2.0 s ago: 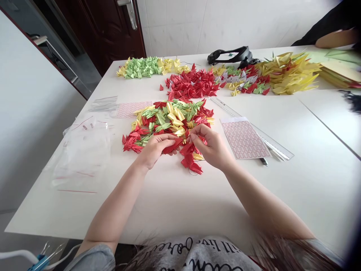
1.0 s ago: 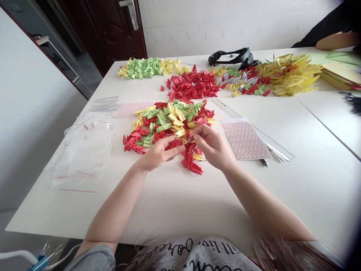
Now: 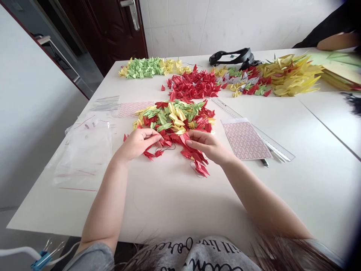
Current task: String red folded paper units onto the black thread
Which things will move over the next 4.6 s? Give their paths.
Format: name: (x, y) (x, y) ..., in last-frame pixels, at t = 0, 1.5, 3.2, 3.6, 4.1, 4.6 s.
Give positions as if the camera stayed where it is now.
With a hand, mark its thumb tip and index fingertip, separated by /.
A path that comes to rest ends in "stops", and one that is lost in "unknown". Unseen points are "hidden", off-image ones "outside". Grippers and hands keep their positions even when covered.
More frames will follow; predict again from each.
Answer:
cluster of red folded paper units on black thread: (180, 148) (175, 158) (173, 163) (173, 160) (178, 160) (179, 159)
long thin metal needle: hidden (215, 153) (215, 153) (215, 153) (203, 149) (190, 145)
left hand: (164, 136)/(162, 142) (173, 153)/(171, 149) (172, 158)/(175, 161) (169, 151)/(165, 146) (174, 154)/(169, 144) (177, 147)/(176, 145)
right hand: (186, 141)/(185, 144) (178, 152)/(180, 152) (178, 161)/(176, 163) (180, 157)/(177, 155) (216, 151)/(209, 150) (199, 149)/(198, 150)

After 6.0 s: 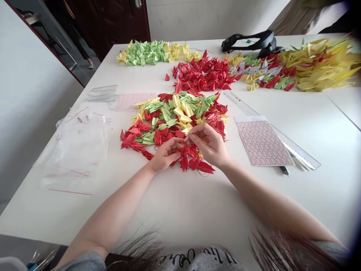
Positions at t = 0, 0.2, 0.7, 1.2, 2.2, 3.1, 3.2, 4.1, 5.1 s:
long thin metal needle: (187, 140) (187, 140) (187, 141) (188, 142) (234, 146) (237, 152) stops
left hand: (185, 153)/(186, 143) (185, 153)/(187, 143) (186, 154)/(186, 144) (188, 157)/(187, 150) (182, 145)/(182, 150) (183, 143)/(179, 146) (178, 140)/(177, 145) (181, 145)/(175, 151) (177, 142)/(178, 144)
right hand: (191, 136)/(190, 135) (191, 136)/(190, 136) (190, 137)/(189, 137) (190, 133)/(190, 135) (230, 137)/(233, 139) (184, 145)/(188, 135) (186, 144)/(189, 135) (188, 145)/(185, 141) (186, 146)/(185, 145)

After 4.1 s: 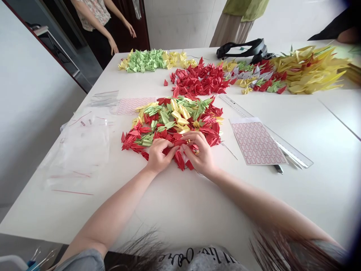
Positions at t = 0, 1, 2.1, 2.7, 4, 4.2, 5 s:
left hand: (178, 146)/(172, 152) (175, 143)/(176, 145) (180, 148)/(178, 145) (177, 147)/(176, 147) (181, 149)/(171, 146) (178, 145)/(174, 138) (178, 145)/(177, 140)
right hand: (184, 145)/(182, 141) (183, 146)/(182, 145) (185, 147)/(184, 149) (181, 147)/(179, 146) (181, 146)/(184, 146) (183, 144)/(186, 144) (186, 145)/(184, 142)

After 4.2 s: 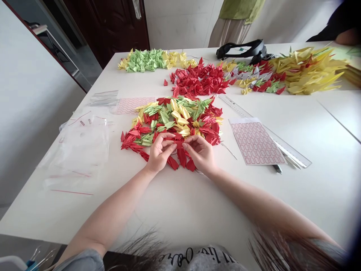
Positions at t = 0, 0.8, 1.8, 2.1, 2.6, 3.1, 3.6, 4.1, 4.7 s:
left hand: (178, 145)/(174, 138) (178, 145)/(177, 140) (179, 147)/(179, 142) (178, 147)/(176, 141) (173, 142)/(171, 141) (186, 158)/(186, 144) (185, 153)/(181, 150) (177, 146)/(170, 141) (179, 147)/(171, 144)
right hand: (183, 144)/(186, 144) (186, 145)/(184, 142) (183, 147)/(188, 140) (180, 152)/(184, 139) (190, 149)/(189, 145) (192, 145)/(191, 143) (193, 146)/(192, 143) (193, 147)/(188, 147) (183, 150)/(181, 147)

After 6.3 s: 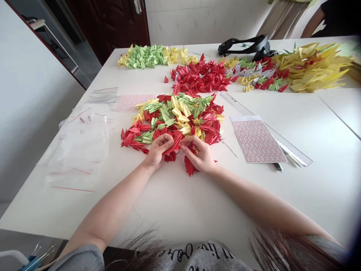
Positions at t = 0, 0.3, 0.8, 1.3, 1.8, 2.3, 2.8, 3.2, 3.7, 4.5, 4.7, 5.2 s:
left hand: (175, 140)/(171, 143) (181, 145)/(173, 141) (178, 142)/(175, 138) (170, 140)/(177, 138) (179, 144)/(179, 135) (177, 140)/(178, 145) (183, 148)/(183, 147) (179, 145)/(178, 149) (164, 153)/(161, 158) (183, 147)/(183, 149) (183, 146)/(182, 149) (180, 144)/(181, 150)
right hand: (182, 147)/(180, 144) (192, 139)/(188, 139) (188, 141)/(185, 140) (183, 145)/(184, 143) (184, 143)/(184, 143) (185, 139)/(182, 139) (182, 142)/(181, 143) (181, 144)/(179, 141) (188, 156)/(192, 162) (182, 143)/(179, 143) (182, 143)/(179, 144) (182, 145)/(181, 147)

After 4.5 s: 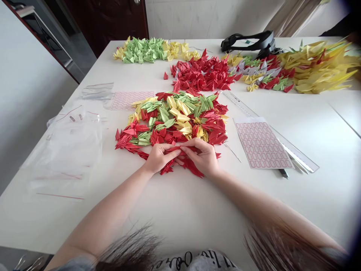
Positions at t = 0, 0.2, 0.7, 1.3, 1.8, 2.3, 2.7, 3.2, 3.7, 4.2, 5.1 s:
left hand: (185, 152)/(184, 153) (185, 152)/(183, 153) (181, 149)/(181, 155) (182, 146)/(181, 151) (184, 157)/(174, 149) (184, 158)/(179, 159) (182, 159)/(179, 161) (181, 160)/(179, 163) (180, 156)/(178, 160) (179, 150)/(177, 157) (178, 150)/(181, 152)
right hand: (182, 147)/(180, 147) (183, 147)/(179, 148) (183, 150)/(182, 152) (183, 148)/(181, 150) (181, 153)/(183, 156) (182, 154)/(183, 159) (181, 158)/(184, 161) (181, 160)/(185, 162) (180, 160)/(186, 162) (181, 153)/(186, 155) (185, 148)/(185, 150)

